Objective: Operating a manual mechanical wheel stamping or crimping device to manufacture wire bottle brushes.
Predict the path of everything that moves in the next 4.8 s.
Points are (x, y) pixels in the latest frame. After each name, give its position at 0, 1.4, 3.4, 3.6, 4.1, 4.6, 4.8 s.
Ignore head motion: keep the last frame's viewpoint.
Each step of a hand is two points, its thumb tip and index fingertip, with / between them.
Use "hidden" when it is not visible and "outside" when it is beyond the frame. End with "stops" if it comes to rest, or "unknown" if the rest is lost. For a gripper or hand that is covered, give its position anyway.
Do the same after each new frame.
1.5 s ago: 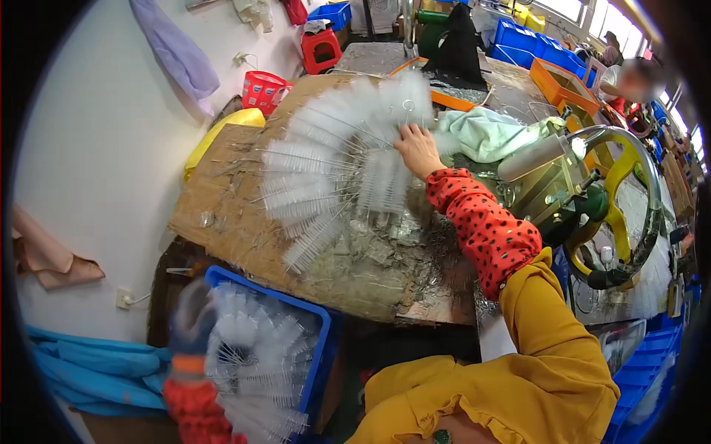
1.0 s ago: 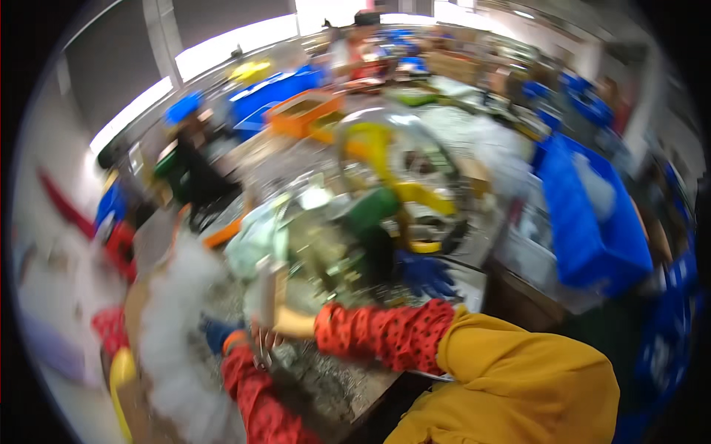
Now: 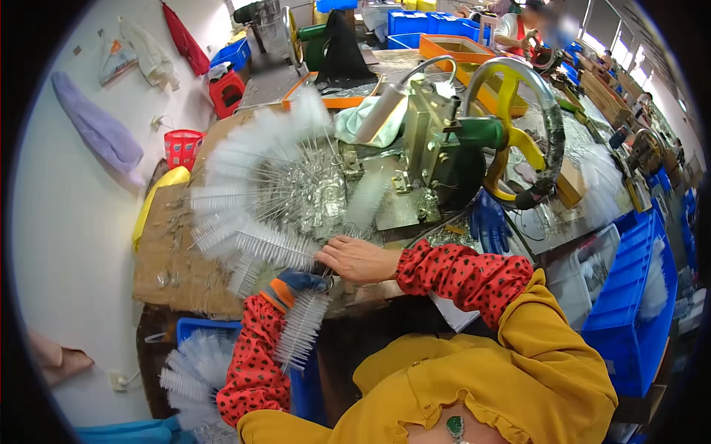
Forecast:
large bunch of white bottle brushes: (267, 144) (267, 144) (267, 137) (267, 155) (262, 155) (246, 179) (240, 183)
small bunch of white bottle brushes: (302, 324) (357, 333) hidden hidden hidden hidden hidden
white wire bottle brush: (278, 246) (244, 168) hidden hidden hidden hidden hidden
left hand: (313, 287)/(321, 285) (323, 302)/(328, 295) (287, 171)/(285, 155) (298, 185)/(295, 177) (293, 192)/(289, 183) (284, 202)/(282, 199) (279, 203)/(276, 201)
right hand: (336, 267)/(322, 256) (304, 177)/(301, 173) (320, 138)/(331, 130) (304, 156)/(324, 142) (308, 160)/(314, 158) (268, 190)/(272, 175) (273, 190)/(278, 179)

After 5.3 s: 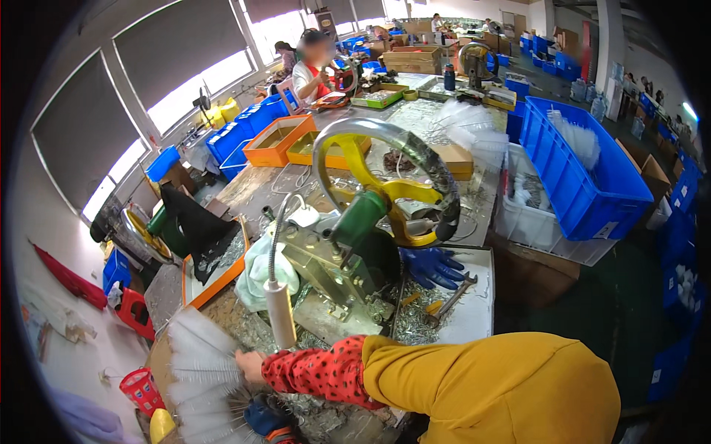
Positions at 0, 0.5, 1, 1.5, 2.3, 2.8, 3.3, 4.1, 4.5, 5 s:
large bunch of white bottle brushes: (211, 377) (228, 363) (244, 368) (252, 439) (342, 440) outside outside outside outside (353, 410)
left hand: (271, 399)/(261, 397) (267, 395)/(250, 387) (335, 380)/(309, 369) (335, 415)/(299, 409) (380, 427)/(367, 409) (285, 420)/(275, 405) (280, 405)/(279, 395) (274, 413)/(254, 399) outside (290, 422)/(292, 408)
right hand: (248, 367)/(243, 356) (281, 376)/(270, 356) (284, 400)/(268, 383) outside/(294, 434) (383, 419)/outside outside/(214, 433) outside/(236, 423) outside/(243, 437) (304, 374)/(299, 358) (387, 373)/(353, 344)

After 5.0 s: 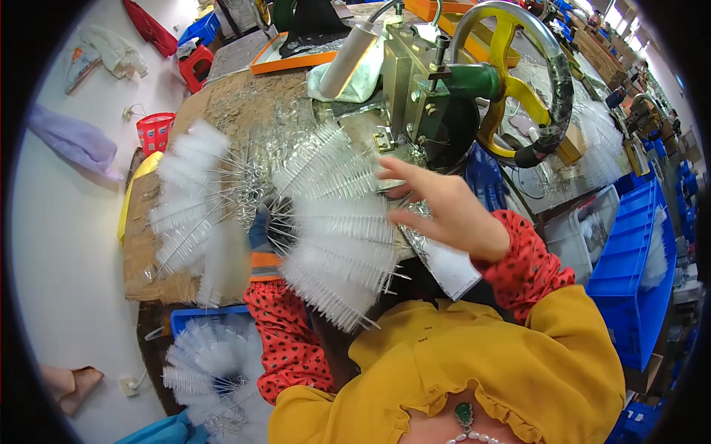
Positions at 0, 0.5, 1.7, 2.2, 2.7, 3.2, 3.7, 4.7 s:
large bunch of white bottle brushes: (322, 222) (337, 235) (326, 194) (329, 190) (334, 187) (328, 185) (333, 183) (332, 179)
left hand: (259, 206)/(272, 197) (277, 206)/(288, 199) (266, 168)/(265, 160) (276, 157)/(277, 147) (285, 154)/(297, 157) (277, 162)/(289, 157) (284, 155)/(292, 151) (284, 151)/(292, 146)
right hand: (382, 212)/(377, 163) (319, 221)/(311, 174) (508, 22)/(508, 22) (544, 79)/(554, 78) (547, 99)/(556, 91) (518, 22)/(521, 30) (544, 93)/(557, 88) (542, 125)/(558, 118)

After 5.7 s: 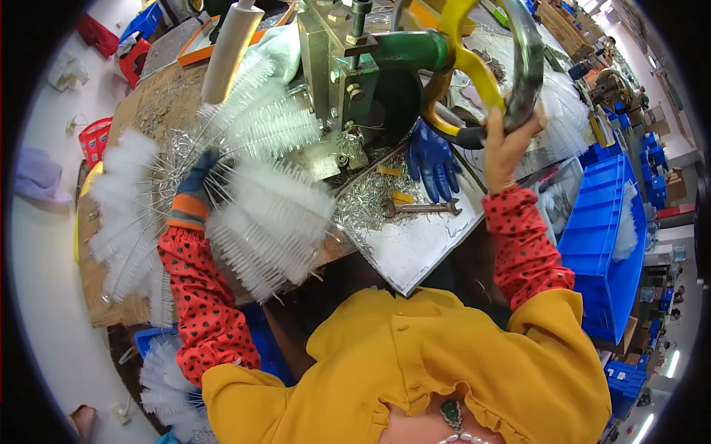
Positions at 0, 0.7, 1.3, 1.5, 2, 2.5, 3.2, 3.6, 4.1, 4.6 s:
large bunch of white bottle brushes: (261, 178) (259, 200) (262, 191) (264, 186) (266, 182) (263, 182) (265, 181) stops
left hand: (210, 151)/(222, 151) (202, 186)/(218, 177) (195, 186)/(205, 171) (195, 183)/(208, 167) (200, 173)/(218, 155) (193, 172)/(206, 160) (194, 174)/(212, 158) (198, 170)/(217, 150) (201, 165)/(217, 149) (201, 163)/(216, 147)
right hand: (493, 99)/(513, 92) (492, 106)/(516, 101) (513, 23)/(519, 25) outside outside (517, 59)/(526, 54) outside outside (515, 31)/(527, 34) (510, 36)/(520, 36)

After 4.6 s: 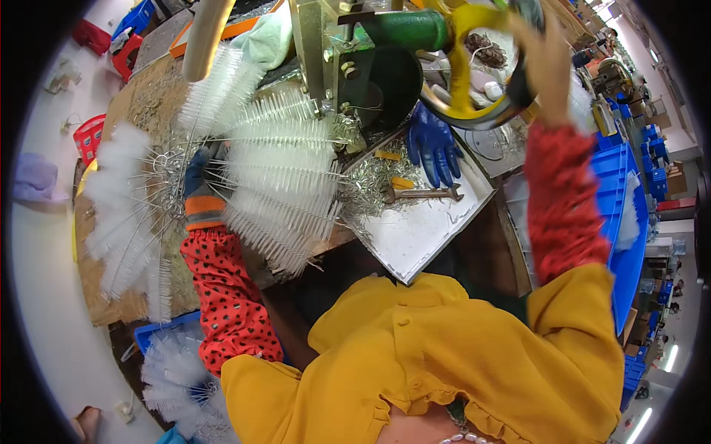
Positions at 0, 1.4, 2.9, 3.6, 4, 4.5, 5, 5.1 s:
large bunch of white bottle brushes: (264, 164) (273, 159) (261, 153) (257, 154) (258, 154) (261, 172) (250, 154) (249, 147)
left hand: (198, 152)/(213, 136) (203, 141)/(214, 139) (186, 140)/(183, 143) (173, 151)/(172, 143) (175, 153)/(172, 147) (205, 153)/(209, 153) (176, 158)/(182, 155) (173, 159)/(177, 154)
right hand: (506, 22)/(516, 22) (499, 62)/(512, 55) outside outside outside/(517, 0) (498, 56)/(510, 50) (508, 32)/(515, 31) (506, 18)/(514, 18)

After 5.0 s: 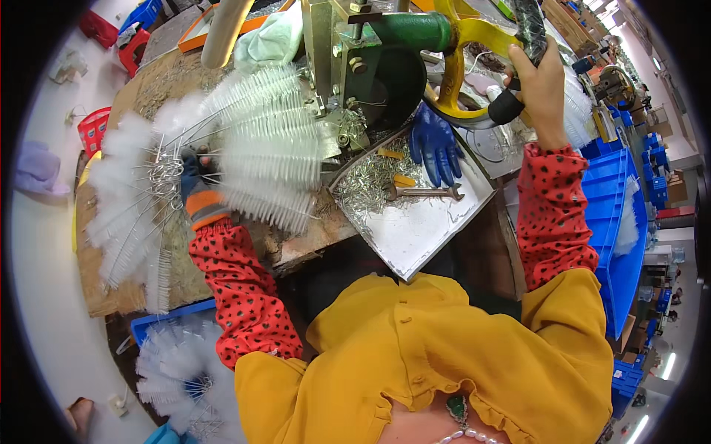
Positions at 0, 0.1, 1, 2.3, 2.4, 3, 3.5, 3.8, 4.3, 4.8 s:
large bunch of white bottle brushes: (258, 150) (257, 143) (265, 135) (268, 134) (265, 134) (258, 132) (258, 129) (250, 116) (258, 118) (260, 132)
left hand: (185, 151)/(190, 148) (182, 151)/(185, 147) (190, 133)/(192, 130) (219, 136)/(218, 124) (216, 132)/(214, 125) (197, 137)/(192, 135) (197, 131)/(189, 130) (198, 114)/(188, 116) (202, 110)/(190, 117) (221, 139)/(213, 124)
right hand: (512, 41)/(519, 40) (511, 28)/(518, 28) (499, 81)/(519, 77) (509, 70)/(527, 64) (503, 77)/(523, 72) outside (502, 85)/(525, 79) (522, 33)/(529, 33) outside (505, 74)/(521, 66)

